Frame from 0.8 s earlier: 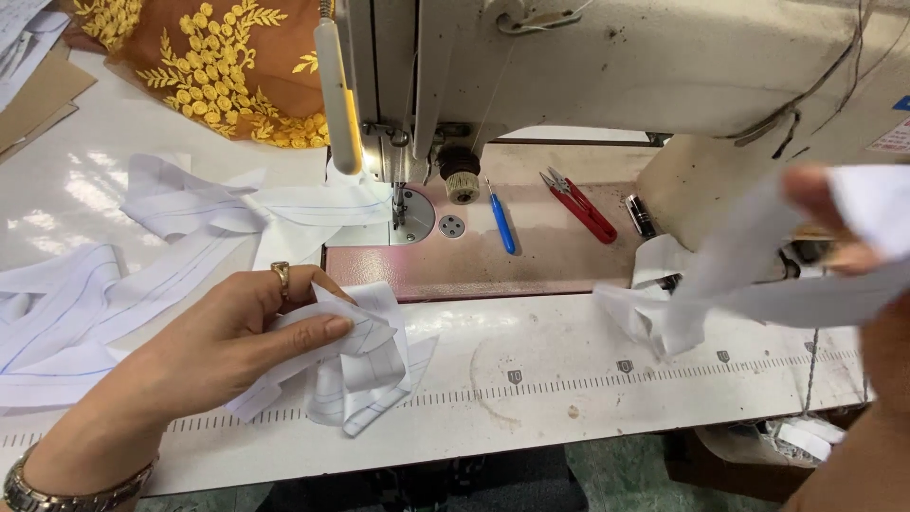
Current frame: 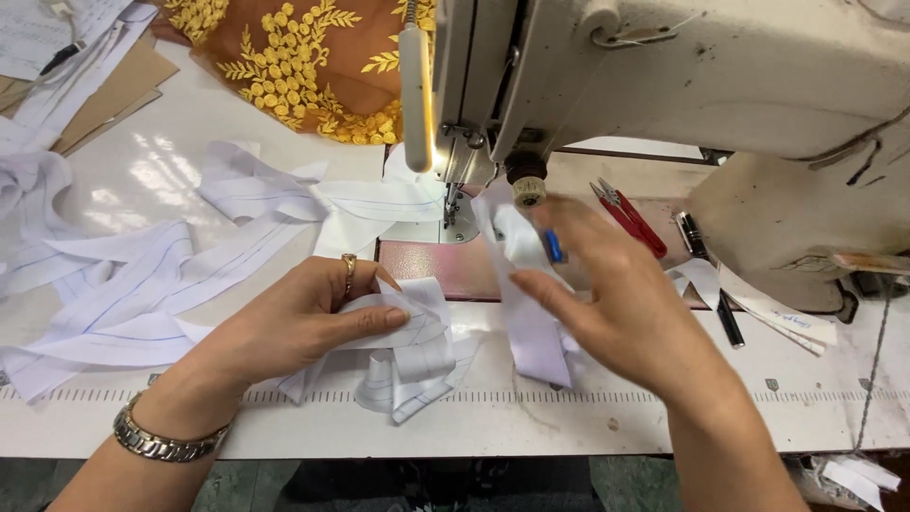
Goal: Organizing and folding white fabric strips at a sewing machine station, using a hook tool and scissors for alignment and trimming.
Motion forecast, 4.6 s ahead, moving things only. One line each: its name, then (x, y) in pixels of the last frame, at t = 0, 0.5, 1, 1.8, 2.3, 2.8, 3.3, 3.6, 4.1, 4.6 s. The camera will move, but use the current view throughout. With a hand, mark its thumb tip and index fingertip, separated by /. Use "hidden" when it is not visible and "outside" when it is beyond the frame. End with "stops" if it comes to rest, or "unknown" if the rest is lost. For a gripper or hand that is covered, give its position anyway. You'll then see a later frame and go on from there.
white fabric strip with blue lines: (409, 348) (422, 357) (423, 356) (421, 356) (420, 357) (419, 350) (431, 337) (427, 336) (397, 343) (395, 343)
long white fabric strip: (533, 299) (552, 299) stops
left hand: (407, 313)/(406, 329) (413, 334)/(413, 336) (397, 299)/(398, 305) (417, 324)/(414, 323) (417, 327)/(445, 310) (409, 304)/(409, 307) (407, 299)/(403, 312) (399, 294)/(402, 299) (371, 268)/(356, 283) (370, 266)/(351, 280)
right hand: (513, 277)/(520, 212) (429, 390)/(427, 382) (447, 375)/(442, 383) (444, 350)/(412, 324) (441, 355)/(412, 332) (428, 353)/(446, 383) (473, 330)/(456, 331) (472, 354)/(457, 336) (451, 385)/(428, 377) (437, 395)/(417, 383)

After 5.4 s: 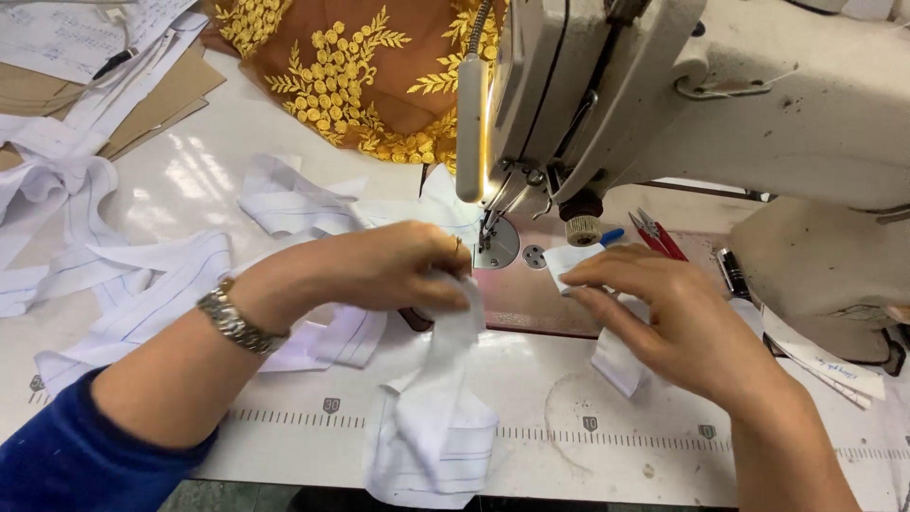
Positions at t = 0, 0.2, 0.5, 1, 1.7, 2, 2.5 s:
white fabric strip with blue lines: (441, 377) (451, 353) (453, 346) (449, 346) (398, 329) (414, 323) (420, 322)
long white fabric strip: (633, 327) (665, 286) (653, 288) stops
left hand: (456, 300)/(426, 292) (471, 275)/(451, 268) (473, 274)/(460, 262) (356, 316)/(364, 290) (359, 315)/(400, 315) (438, 275)/(442, 296) (443, 292)/(433, 302)
right hand: (581, 299)/(563, 283) (537, 302)/(507, 299) (533, 306)/(485, 294) (517, 310)/(476, 302) (499, 323)/(467, 304) stops

